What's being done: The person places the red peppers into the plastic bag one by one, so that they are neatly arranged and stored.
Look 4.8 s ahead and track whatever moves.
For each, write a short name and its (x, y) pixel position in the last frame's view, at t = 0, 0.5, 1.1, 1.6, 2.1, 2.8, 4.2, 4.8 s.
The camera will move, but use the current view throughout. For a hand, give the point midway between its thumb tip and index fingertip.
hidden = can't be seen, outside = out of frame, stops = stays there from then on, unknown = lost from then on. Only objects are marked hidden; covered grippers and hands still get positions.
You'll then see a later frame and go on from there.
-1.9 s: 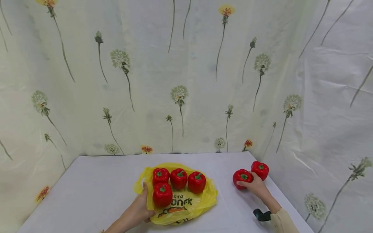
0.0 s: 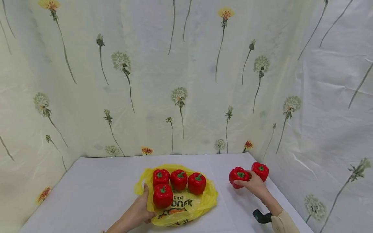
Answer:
red bell pepper: (238, 177) (235, 176) (227, 176) (213, 179) (200, 183) (187, 190) (177, 196) (177, 196)
right hand: (246, 174) (243, 174) (234, 173) (220, 176) (207, 178) (194, 186) (184, 193) (185, 194)

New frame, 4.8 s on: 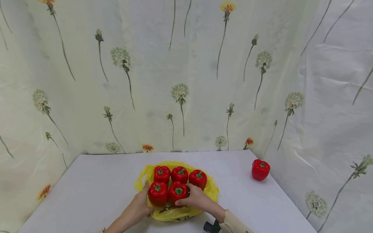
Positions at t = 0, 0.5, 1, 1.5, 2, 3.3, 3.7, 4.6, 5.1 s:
right hand: (186, 191) (189, 192) (193, 193) (197, 194) (205, 189) (231, 173) (239, 167) (257, 159) (265, 158)

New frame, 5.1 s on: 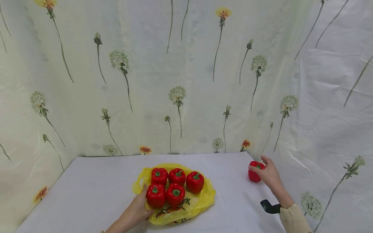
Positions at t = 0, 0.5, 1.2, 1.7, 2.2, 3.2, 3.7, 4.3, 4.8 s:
red bell pepper: (256, 172) (256, 172) (257, 171) (257, 172) (257, 172) (255, 170) (248, 170) (239, 167) (231, 168)
right hand: (261, 160) (265, 163) (265, 165) (265, 166) (263, 167) (262, 167) (256, 166) (247, 164) (239, 165)

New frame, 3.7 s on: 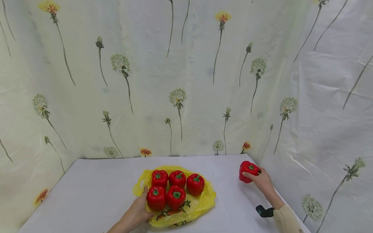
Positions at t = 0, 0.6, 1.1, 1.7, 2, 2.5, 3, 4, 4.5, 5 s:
red bell pepper: (248, 172) (240, 170) (232, 170) (220, 176) (215, 179) (204, 186) (198, 192) (196, 197) stops
right hand: (256, 168) (247, 166) (239, 167) (227, 171) (222, 174) (211, 180) (205, 187) (203, 191) stops

